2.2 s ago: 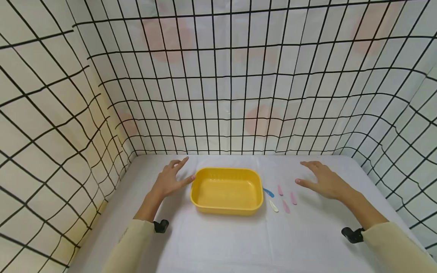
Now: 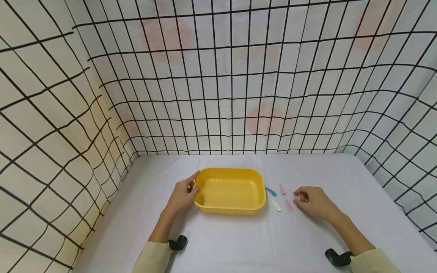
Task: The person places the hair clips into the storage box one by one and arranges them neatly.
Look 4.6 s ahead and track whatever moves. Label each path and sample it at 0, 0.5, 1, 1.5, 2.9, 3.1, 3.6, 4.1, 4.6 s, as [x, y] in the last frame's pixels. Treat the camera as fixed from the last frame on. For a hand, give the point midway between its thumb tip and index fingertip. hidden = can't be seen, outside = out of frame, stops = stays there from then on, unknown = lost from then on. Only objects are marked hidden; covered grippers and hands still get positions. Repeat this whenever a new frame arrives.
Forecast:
pink hair clip: [296, 197] [297, 196] [297, 191] [287, 182] [238, 178] [231, 180] [218, 183] [210, 189] [208, 194]
right hand: [297, 198] [300, 198] [301, 193] [289, 182] [241, 178] [235, 179] [221, 183] [213, 191] [211, 193]

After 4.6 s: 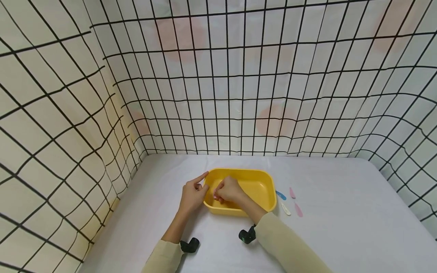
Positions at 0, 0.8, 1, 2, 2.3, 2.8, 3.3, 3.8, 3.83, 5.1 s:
right hand: [219, 194] [220, 193] [224, 190] [256, 182] [273, 181] [294, 188] [301, 200] [303, 209] [303, 209] [300, 214]

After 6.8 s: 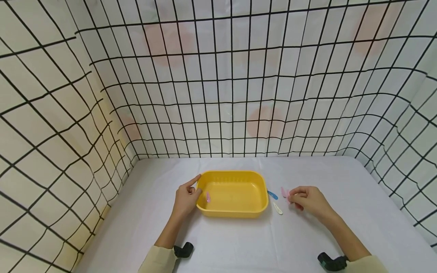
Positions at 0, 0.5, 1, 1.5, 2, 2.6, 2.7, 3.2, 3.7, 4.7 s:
pink hair clip: [289, 196] [280, 190] [267, 185] [254, 182] [240, 182] [229, 185] [227, 186] [220, 190] [215, 193] [214, 197]
right hand: [290, 196] [283, 188] [271, 183] [257, 181] [243, 181] [232, 184] [230, 185] [222, 190] [218, 193] [217, 197]

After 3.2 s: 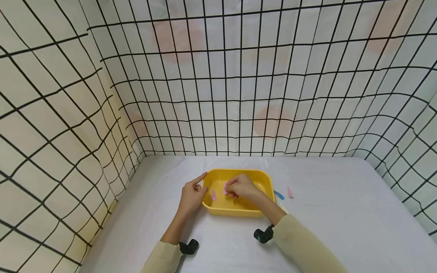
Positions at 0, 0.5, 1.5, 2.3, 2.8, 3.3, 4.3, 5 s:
pink hair clip: [226, 188] [221, 192] [219, 196] stops
right hand: [228, 188] [224, 191] [223, 195] [229, 191] [241, 187] [256, 182] [289, 184] [293, 191]

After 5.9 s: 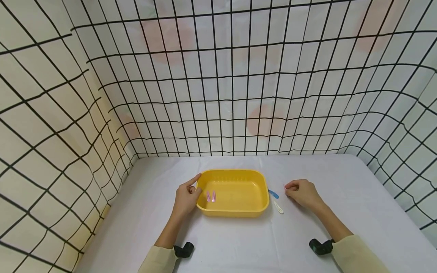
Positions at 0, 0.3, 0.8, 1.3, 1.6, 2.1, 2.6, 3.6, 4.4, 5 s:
pink hair clip: [285, 189] [285, 188] [284, 185] [275, 178] [264, 176] [246, 178] [231, 183] [220, 191] [219, 196] [219, 197]
right hand: [288, 190] [289, 190] [287, 184] [277, 176] [267, 174] [250, 178] [235, 183] [224, 191] stops

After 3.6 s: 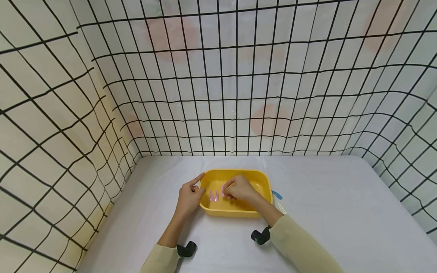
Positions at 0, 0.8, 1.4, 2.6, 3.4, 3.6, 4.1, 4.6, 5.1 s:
right hand: [227, 191] [225, 195] [227, 193] [250, 184] [276, 180] [279, 182] [283, 188] [281, 191] [279, 195]

